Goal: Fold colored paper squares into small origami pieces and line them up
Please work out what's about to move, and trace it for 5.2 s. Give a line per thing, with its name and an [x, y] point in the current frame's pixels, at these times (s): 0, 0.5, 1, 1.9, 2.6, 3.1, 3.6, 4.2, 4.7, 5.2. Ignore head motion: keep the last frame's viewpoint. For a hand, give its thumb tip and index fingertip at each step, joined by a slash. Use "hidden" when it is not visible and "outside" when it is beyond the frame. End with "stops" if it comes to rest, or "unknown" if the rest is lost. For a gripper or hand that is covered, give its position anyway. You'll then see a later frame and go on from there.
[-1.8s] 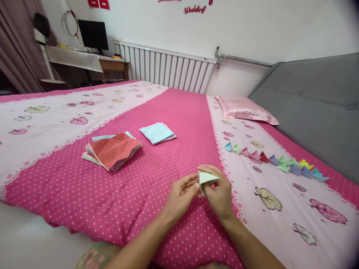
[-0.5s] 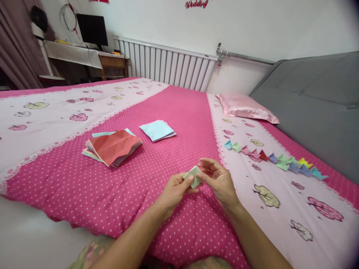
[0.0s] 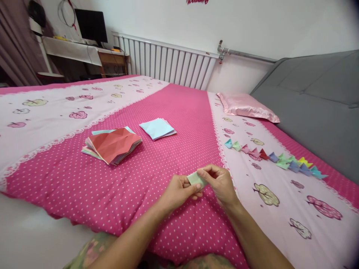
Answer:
light green folded paper: [196, 179] [195, 185] [196, 183] [191, 181] [186, 180] [186, 179] [188, 181] [193, 176] stops
left hand: [205, 186]/[204, 193] [205, 188]/[204, 195] [206, 195]/[204, 192] [193, 172]/[192, 177] [188, 171]/[187, 178] [187, 171]/[187, 177] [190, 171]/[189, 178] [191, 176]/[197, 168] [196, 176]/[199, 171] [196, 174]/[198, 172]
right hand: [199, 171]/[199, 174] [195, 174]/[196, 178] [196, 172]/[195, 173] [194, 175]/[195, 181] [194, 187]/[188, 178] [194, 185]/[187, 178] [193, 182]/[185, 177] [195, 174]/[193, 173] [195, 174]/[192, 176] [197, 173]/[201, 173]

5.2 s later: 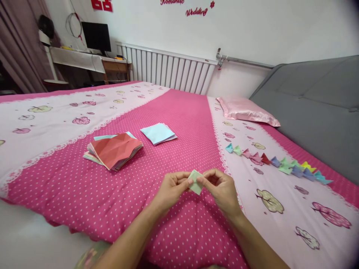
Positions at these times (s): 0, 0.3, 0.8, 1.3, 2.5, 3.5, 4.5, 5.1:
light green folded paper: [196, 182] [196, 183] [196, 186] [197, 188] [193, 191] [193, 181] [195, 179] [194, 174]
left hand: [197, 180]/[200, 178] [198, 182]/[202, 181] [199, 182]/[201, 184] [200, 183]/[201, 184] [195, 181]/[193, 183] [193, 183]/[192, 186] [197, 184]/[193, 178] [194, 178]/[195, 180]
right hand: [199, 179]/[203, 179] [199, 179]/[202, 181] [198, 181]/[203, 183] [198, 183]/[208, 180] [197, 182]/[200, 185] [195, 182]/[195, 179] stops

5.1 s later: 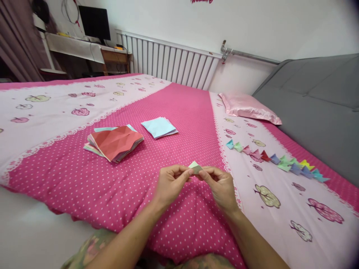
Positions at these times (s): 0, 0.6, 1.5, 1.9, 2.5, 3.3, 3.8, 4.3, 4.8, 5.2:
light green folded paper: [195, 167] [195, 170] [195, 170] [193, 173] [193, 172] [196, 170] [194, 176] [193, 182] [192, 172] [193, 172]
left hand: [194, 171]/[196, 173] [194, 169]/[194, 162] [195, 171]/[194, 167] [196, 174]/[197, 175] [190, 168]/[191, 169] [190, 172]/[193, 170] [192, 171]/[192, 174] [196, 175]/[194, 178] [190, 167]/[191, 168] [190, 167]/[191, 169]
right hand: [200, 172]/[198, 173] [199, 172]/[202, 174] [200, 171]/[206, 174] [195, 178]/[204, 177] [198, 173]/[195, 172] [203, 168]/[199, 165] [203, 169]/[200, 170] [196, 176]/[197, 181] [196, 173]/[192, 165] [196, 174]/[192, 167]

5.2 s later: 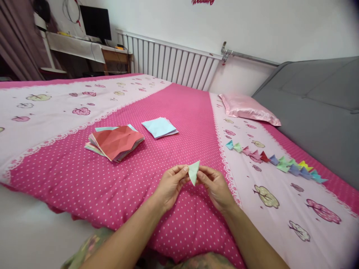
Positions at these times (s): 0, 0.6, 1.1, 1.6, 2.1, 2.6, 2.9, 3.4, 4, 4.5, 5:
light green folded paper: [194, 172] [199, 178] [198, 177] [188, 170] [190, 170] [183, 176] [176, 189] [184, 191] [183, 190] [184, 191] [175, 181]
left hand: [191, 167]/[191, 169] [198, 172]/[202, 175] [203, 183]/[209, 176] [189, 175]/[194, 165] [194, 172]/[198, 169] [191, 182]/[187, 180] [186, 202]/[184, 195] [190, 201]/[187, 199] [188, 199]/[187, 199] [188, 200]/[187, 200] [183, 188]/[183, 184]
right hand: [197, 174]/[193, 166] [197, 176]/[194, 171] [200, 176]/[194, 172] [196, 176]/[187, 165] [190, 176]/[195, 165] [185, 173]/[184, 174] [177, 182]/[177, 185] [177, 192]/[179, 194] [174, 193]/[179, 195] [172, 192]/[177, 195] [173, 189]/[175, 182]

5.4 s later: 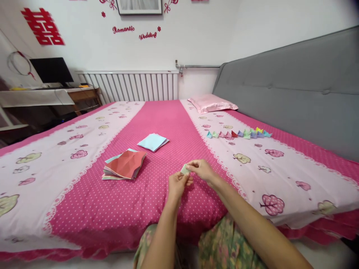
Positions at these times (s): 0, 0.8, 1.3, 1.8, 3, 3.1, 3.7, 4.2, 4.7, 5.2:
left hand: [192, 173]/[190, 176] [192, 168]/[189, 161] [186, 169]/[186, 166] [187, 169]/[188, 167] [180, 171]/[183, 168] [180, 171]/[183, 169] [182, 174]/[182, 170] [185, 175]/[183, 168] [183, 173]/[184, 168] [185, 174]/[188, 173]
right hand: [186, 167]/[185, 168] [190, 164]/[187, 164] [188, 169]/[184, 167] [189, 166]/[186, 168] [194, 166]/[191, 166] [194, 167]/[192, 167] [194, 170]/[192, 175] [192, 175]/[192, 175] [193, 169]/[192, 177] [190, 171]/[189, 176]

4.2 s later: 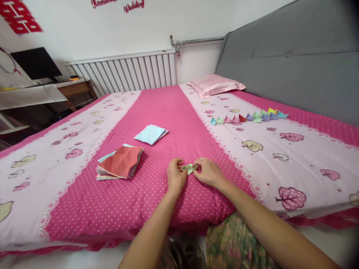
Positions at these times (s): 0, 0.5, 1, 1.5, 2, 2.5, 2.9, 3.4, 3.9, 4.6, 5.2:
light green folded paper: [190, 168] [189, 166] [189, 168] [187, 165] [181, 161] [188, 166] [189, 167] [190, 168] [192, 169] [191, 172] [190, 172]
left hand: [186, 170]/[183, 161] [184, 167]/[184, 162] [186, 169]/[190, 167] [186, 166]/[182, 159] [188, 165]/[186, 158] [190, 164]/[191, 161] [193, 167]/[193, 167] [192, 166]/[185, 163] [188, 169]/[191, 168] [188, 169]/[191, 167] [187, 168]/[188, 168]
right hand: [194, 169]/[194, 170] [195, 163]/[195, 171] [191, 166]/[191, 171] [189, 163]/[188, 166] [189, 166]/[183, 160] [192, 164]/[191, 164] [193, 166]/[193, 165] [192, 166]/[187, 161] [193, 167]/[188, 163] [192, 168]/[188, 166] [190, 167]/[188, 167]

